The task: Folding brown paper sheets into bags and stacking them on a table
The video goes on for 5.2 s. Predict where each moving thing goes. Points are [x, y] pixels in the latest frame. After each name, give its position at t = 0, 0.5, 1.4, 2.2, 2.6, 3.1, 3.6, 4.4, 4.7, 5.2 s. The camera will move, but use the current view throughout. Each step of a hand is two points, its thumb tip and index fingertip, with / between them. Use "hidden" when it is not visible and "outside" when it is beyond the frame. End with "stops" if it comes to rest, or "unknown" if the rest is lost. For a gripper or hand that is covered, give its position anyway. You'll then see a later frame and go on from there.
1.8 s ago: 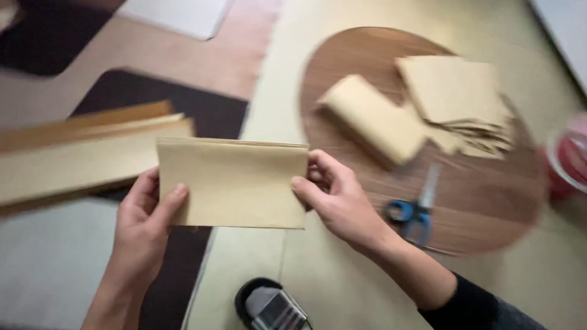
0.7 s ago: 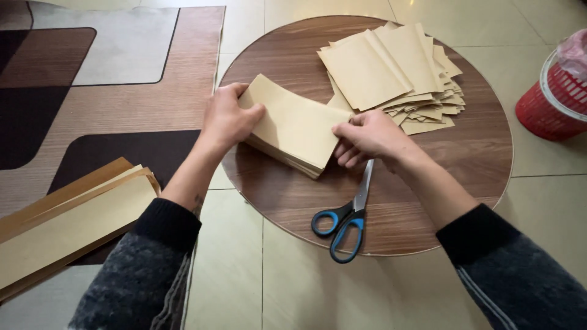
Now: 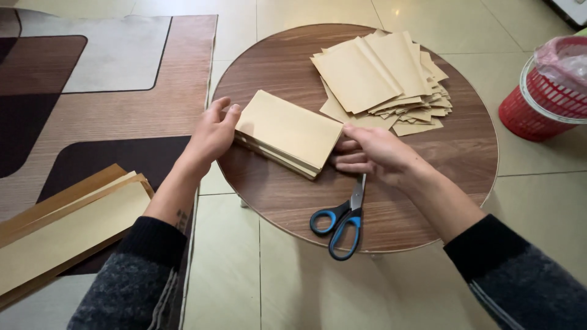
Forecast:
thin bundle of brown paper sheets: [289, 128] [374, 36] [374, 36] [374, 36] [374, 36] [374, 36] [284, 106] [254, 108] stops
thick neat stack of brown paper: [286, 139] [286, 139] [286, 139] [286, 139] [286, 139] [286, 139] [277, 140] [257, 112] stops
scissors with blue and black handles: [349, 214] [349, 214] [378, 203] [251, 181] [238, 185] stops
brown paper sheet: [354, 76] [354, 76] [354, 76] [354, 76] [354, 76] [354, 76] [354, 76] [354, 76] [355, 80] [372, 111]
left hand: [236, 105]/[228, 101] [225, 113]/[215, 106] [381, 241]/[374, 184] [289, 191]/[255, 188] [397, 212]/[381, 180] [310, 179]/[279, 190] [288, 136]/[247, 160] [286, 85]/[264, 68] [374, 128]/[370, 92] [392, 150]/[387, 137]
right hand: [340, 126]/[342, 134] [361, 127]/[356, 134] [423, 164]/[427, 135] [412, 168]/[411, 140] [401, 201]/[407, 163] [393, 168]/[395, 147] [296, 139]/[303, 126] [313, 98]/[314, 84] [394, 112]/[386, 86] [455, 104]/[445, 94]

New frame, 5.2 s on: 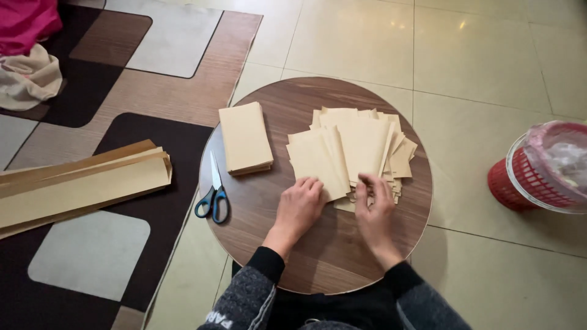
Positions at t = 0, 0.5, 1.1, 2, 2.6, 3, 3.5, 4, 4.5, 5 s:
brown paper sheet: [316, 167] [324, 184] [304, 235] stops
brown paper sheet: hidden hidden [321, 162] [321, 162] [328, 159] [329, 159] [313, 177] [298, 233] [297, 239] [306, 256]
left hand: [320, 200]/[319, 189] [337, 211]/[339, 207] [283, 216]/[282, 212] [276, 222]/[269, 222] [305, 238]/[305, 228] [315, 227]/[313, 209] [300, 203]/[302, 180] [272, 217]/[271, 212] [268, 221]/[273, 207] [278, 244]/[276, 222]
right hand: [356, 186]/[357, 176] [346, 191]/[342, 182] [330, 217]/[326, 209] [336, 222]/[342, 226] [338, 187]/[354, 189] [348, 176]/[346, 185] [323, 196]/[318, 190] [323, 205]/[318, 198] [327, 221]/[319, 212] [333, 238]/[325, 229]

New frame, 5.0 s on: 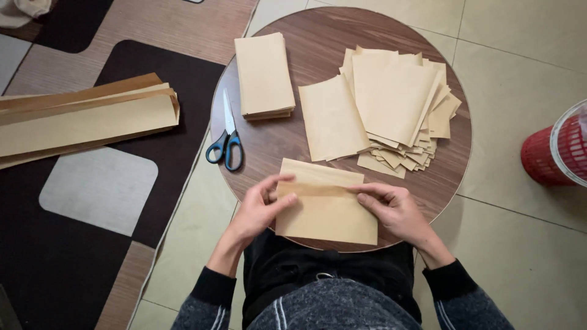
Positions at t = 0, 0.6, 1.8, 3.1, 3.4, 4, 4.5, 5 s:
brown paper sheet: [327, 214] [324, 200] [333, 184] [343, 197] stops
brown paper sheet: [333, 118] [333, 118] [333, 118] [357, 113] [373, 124] [346, 178] [336, 191] [325, 209]
left hand: [295, 197]/[294, 174] [295, 184]/[286, 184] [299, 159]/[290, 155] [348, 147]/[352, 139] [341, 134]/[298, 83] [315, 162]/[315, 150] [301, 174]/[307, 160] [292, 194]/[291, 188]
right hand: [356, 197]/[347, 186] [358, 193]/[362, 201] [364, 176]/[370, 191] [362, 156]/[351, 135] [382, 137]/[381, 126] [363, 164]/[361, 156] [361, 177]/[354, 164] [355, 202]/[352, 200]

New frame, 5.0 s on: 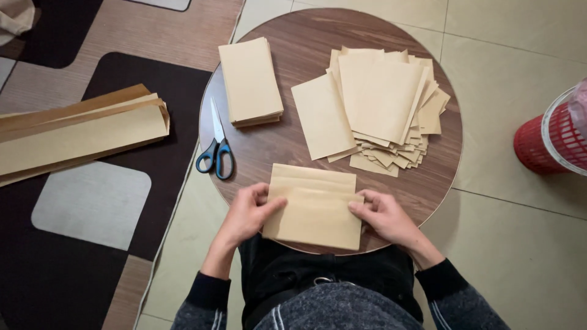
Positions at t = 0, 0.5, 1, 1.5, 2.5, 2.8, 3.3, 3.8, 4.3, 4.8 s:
brown paper sheet: [313, 217] [310, 189] [314, 179] [325, 209] [325, 209] [325, 209] [325, 209] [325, 209] hidden hidden
brown paper sheet: [323, 116] [323, 116] [323, 116] [323, 116] [319, 173] [315, 184] [321, 197] [311, 203] [311, 191] [310, 191]
left hand: [284, 200]/[284, 193] [288, 180]/[271, 184] [287, 177]/[269, 178] [279, 167]/[269, 163] [293, 153]/[292, 141] [285, 166]/[287, 152] [282, 183]/[289, 172] [283, 187]/[272, 191] [281, 178]/[269, 184] [282, 179]/[264, 177]
right hand: [348, 204]/[346, 202] [346, 182]/[354, 191] [343, 180]/[356, 191] [348, 152]/[356, 159] [350, 152]/[348, 139] [348, 162]/[341, 154] [356, 182]/[349, 171] [349, 193]/[354, 203] [345, 182]/[351, 192] [343, 183]/[361, 187]

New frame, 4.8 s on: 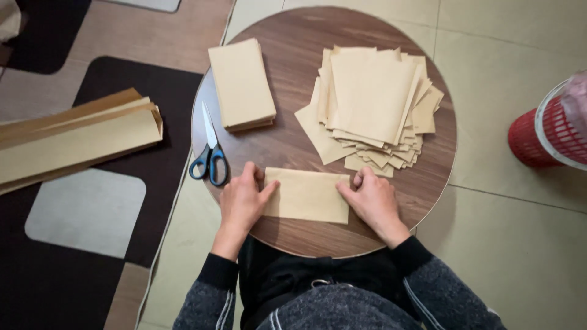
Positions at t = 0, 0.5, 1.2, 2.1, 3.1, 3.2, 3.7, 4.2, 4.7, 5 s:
brown paper sheet: [371, 97] [375, 98] [411, 88] [321, 206] [306, 199] [306, 196] [305, 196] [319, 205] stops
left hand: [277, 184]/[259, 181] [287, 166]/[282, 163] [306, 164]/[306, 157] [281, 186]/[286, 174] [274, 193]/[261, 199] [274, 191]/[261, 198] [276, 190]/[261, 194] [272, 182]/[257, 160] [271, 176]/[257, 152] [300, 179]/[294, 154]
right hand: [338, 185]/[356, 188] [374, 123]/[400, 120] [419, 116]/[430, 109] [354, 181]/[345, 172] [342, 194]/[348, 203] [342, 193]/[348, 202] [342, 192]/[352, 203] [361, 184]/[363, 179] [382, 138]/[386, 128] [378, 121]/[407, 101]

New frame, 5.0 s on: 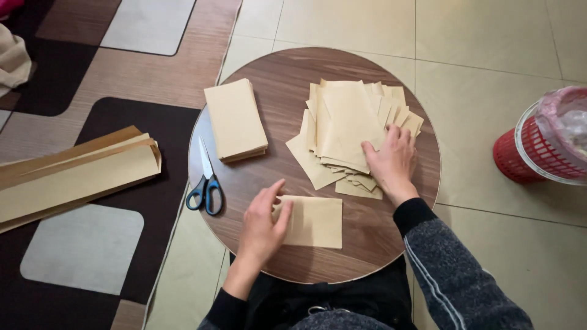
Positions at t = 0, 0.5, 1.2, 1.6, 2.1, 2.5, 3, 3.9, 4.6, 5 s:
brown paper sheet: [351, 122] [348, 119] [308, 197] [311, 222] [312, 243] [300, 236] [298, 219] [297, 221] [305, 223] [305, 223]
left hand: [290, 205]/[284, 181] [330, 190]/[324, 155] [290, 189]/[287, 182] [285, 207]/[286, 194] [280, 233]/[281, 223] [267, 226]/[266, 227] [269, 212]/[257, 218] [268, 210]/[253, 215] [294, 201]/[293, 200] [313, 192]/[315, 188]
right hand: [363, 146]/[388, 127] [367, 141]/[375, 138] [349, 174]/[347, 156] [335, 200]/[322, 188] [341, 224]/[330, 211] [339, 227]/[342, 234] [335, 216]/[340, 224] [334, 213]/[344, 224] [340, 170]/[344, 151] [349, 156]/[350, 154]

